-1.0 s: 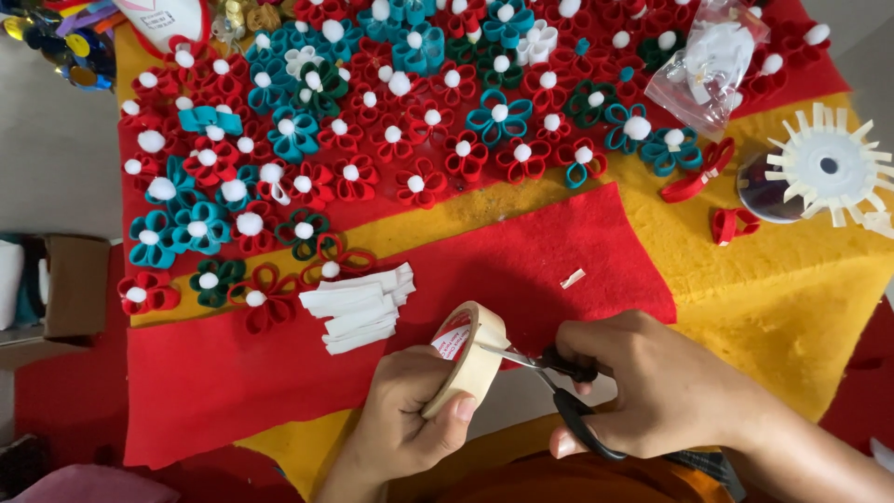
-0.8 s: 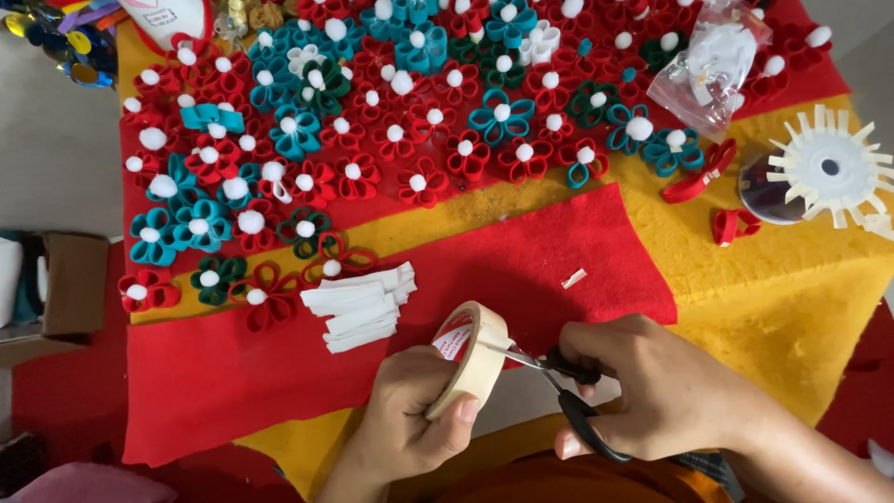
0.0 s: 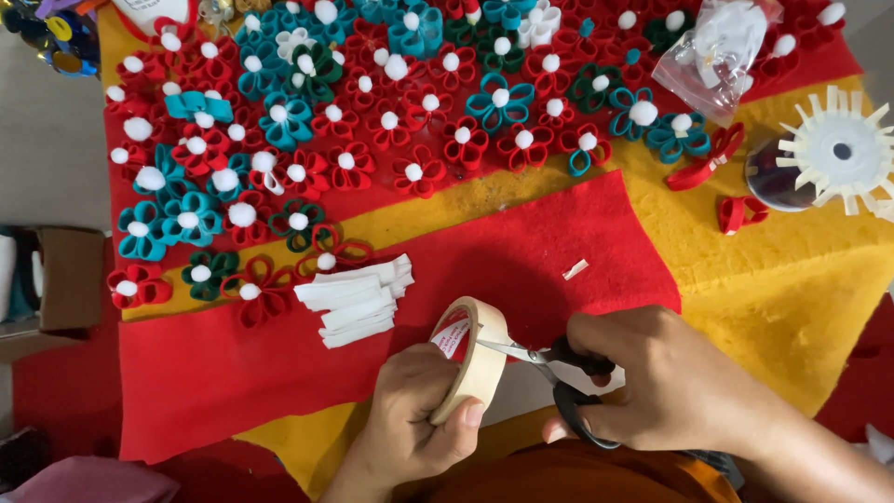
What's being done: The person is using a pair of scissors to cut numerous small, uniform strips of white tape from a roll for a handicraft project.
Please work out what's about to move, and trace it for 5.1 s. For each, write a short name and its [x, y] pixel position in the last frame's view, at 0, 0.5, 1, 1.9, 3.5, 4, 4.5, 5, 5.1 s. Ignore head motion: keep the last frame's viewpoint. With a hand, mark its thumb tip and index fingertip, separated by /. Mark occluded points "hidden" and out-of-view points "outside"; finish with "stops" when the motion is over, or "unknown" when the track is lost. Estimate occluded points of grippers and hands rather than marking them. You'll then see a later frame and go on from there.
black-handled scissors: [546, 367] [547, 364] [547, 359] [611, 273] [599, 274] stops
left hand: [479, 404]/[444, 428] [481, 404]/[452, 427] [479, 407]/[449, 428] [481, 415]/[456, 431] [489, 417]/[465, 433] [483, 418]/[458, 431] [482, 418]/[457, 433] [473, 404]/[454, 419] [474, 406]/[449, 424]
right hand: [554, 433]/[588, 382] [561, 417]/[588, 375] [564, 405]/[591, 371] [639, 316]/[635, 230] outside outside/[887, 40] [879, 132]/[865, 44] stops

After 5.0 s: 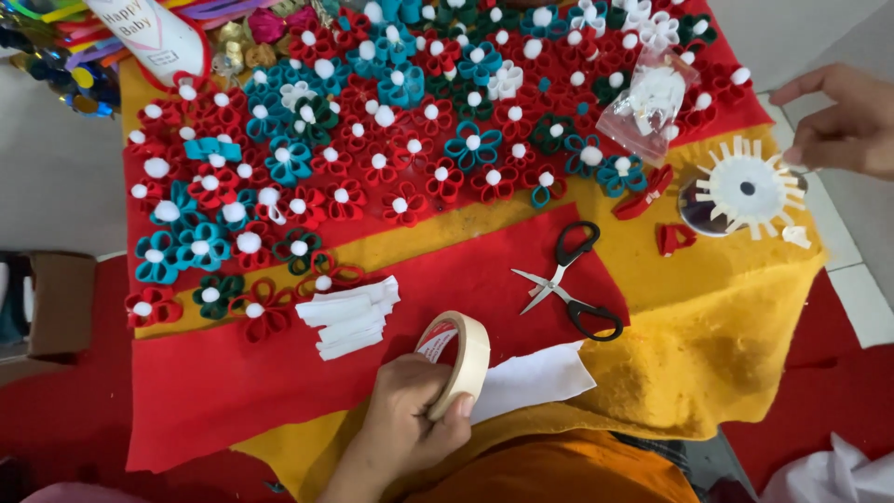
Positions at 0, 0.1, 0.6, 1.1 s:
roll of cream-white tape: [454, 363] [452, 367] [447, 371] [433, 386]
left hand: [467, 402]/[451, 417] [468, 404]/[447, 421] [466, 413]/[452, 422] [437, 431]/[432, 438]
right hand: [798, 162]/[784, 102] [797, 165]/[780, 100] [778, 164]/[787, 94] outside

